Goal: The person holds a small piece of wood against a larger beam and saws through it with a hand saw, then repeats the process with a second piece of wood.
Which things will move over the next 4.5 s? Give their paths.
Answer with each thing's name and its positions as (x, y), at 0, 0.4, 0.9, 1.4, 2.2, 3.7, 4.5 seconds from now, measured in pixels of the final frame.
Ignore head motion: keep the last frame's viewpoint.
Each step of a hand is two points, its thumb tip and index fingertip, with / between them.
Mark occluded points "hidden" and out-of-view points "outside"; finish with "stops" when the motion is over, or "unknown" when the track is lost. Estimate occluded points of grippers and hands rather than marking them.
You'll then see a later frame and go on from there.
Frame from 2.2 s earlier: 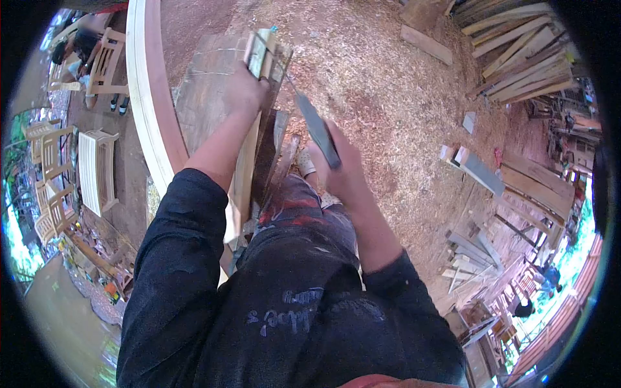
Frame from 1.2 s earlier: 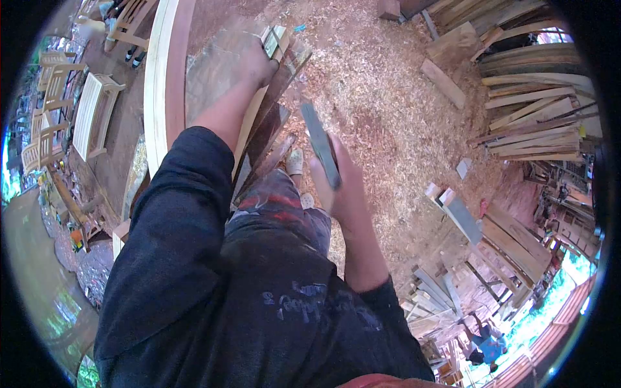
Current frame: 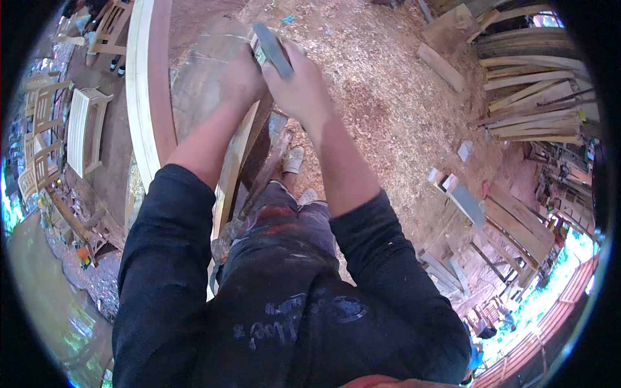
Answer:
hand saw: (265, 39) (332, 190) (292, 94) (260, 32) (262, 33) (334, 190) (326, 164)
short pale wooden plank: (244, 131) (245, 129) (244, 130) (243, 137) (228, 110) (247, 125) (246, 124)
right hand: (266, 67)/(279, 48) (340, 244)/(353, 213) (301, 152)/(315, 119) (262, 69)/(277, 50) (274, 77)/(287, 58) (340, 249)/(355, 216) (334, 223)/(347, 190)

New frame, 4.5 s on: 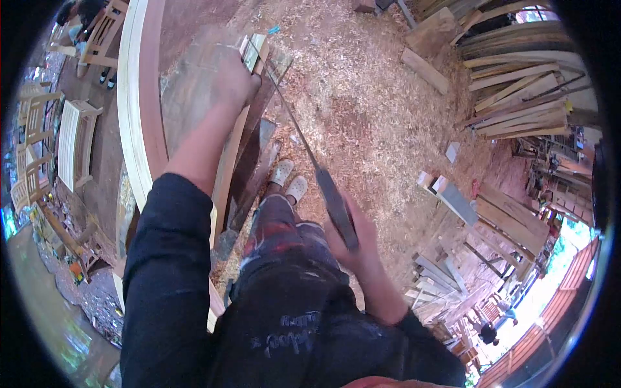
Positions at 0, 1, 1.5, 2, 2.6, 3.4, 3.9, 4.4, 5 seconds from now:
hand saw: (316, 165) (260, 55) (268, 67) (331, 189) (323, 180) (324, 185) (249, 36) (264, 36) (298, 46)
short pale wooden plank: (236, 131) (236, 130) (238, 131) (238, 128) (238, 132) (244, 125) (247, 122) (220, 122) (220, 109)
right hand: (327, 223)/(338, 190) (267, 98)/(271, 70) (281, 115)/(287, 88) (344, 250)/(352, 211) (336, 244)/(345, 206) (335, 245)/(346, 209) (265, 88)/(270, 63) (273, 92)/(278, 81) (285, 112)/(297, 98)

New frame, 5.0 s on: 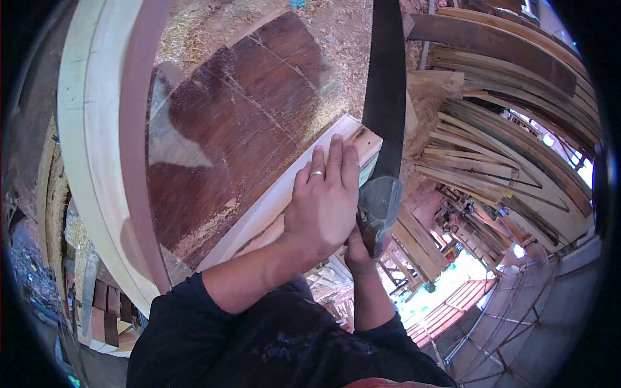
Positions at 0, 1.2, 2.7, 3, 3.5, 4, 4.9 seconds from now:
hand saw: (386, 141) (373, 147) (390, 245) (348, 294) (364, 286) (399, 212) (384, 154)
short pale wooden plank: (277, 204) (294, 189) (282, 209) (277, 217) (274, 221) (272, 221) (287, 221)
left hand: (343, 194)/(342, 144) (346, 189)/(357, 125) (347, 164)/(352, 127) (343, 166)/(345, 133) (344, 173)/(346, 141) (339, 170)/(345, 136) (361, 187)/(358, 156)
right hand: (346, 225)/(358, 207) (337, 216)/(346, 198) (361, 278)/(373, 248) (338, 323)/(352, 304) (346, 314)/(361, 293) (370, 242)/(371, 219) (363, 217)/(365, 196)

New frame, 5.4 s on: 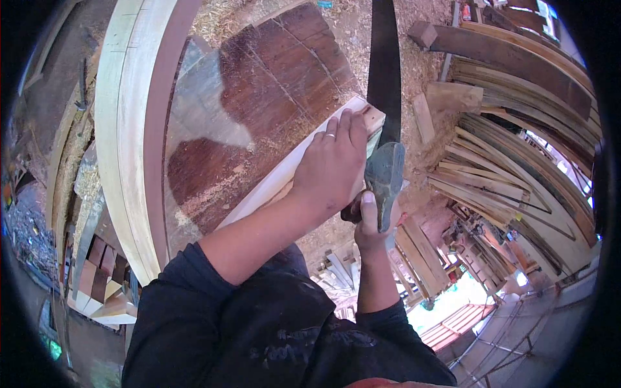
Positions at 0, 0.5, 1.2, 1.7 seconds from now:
hand saw: (387, 121) (384, 119) (413, 313) (228, 222)
short pale wooden plank: (281, 178) (287, 181) (305, 202) (264, 228)
left hand: (352, 150)/(350, 119) (355, 160)/(358, 118) (309, 204)/(303, 173) (242, 266)/(226, 248)
right hand: (367, 194)/(370, 181) (364, 195)/(373, 175) (377, 351)/(402, 305) (279, 258)/(270, 247)

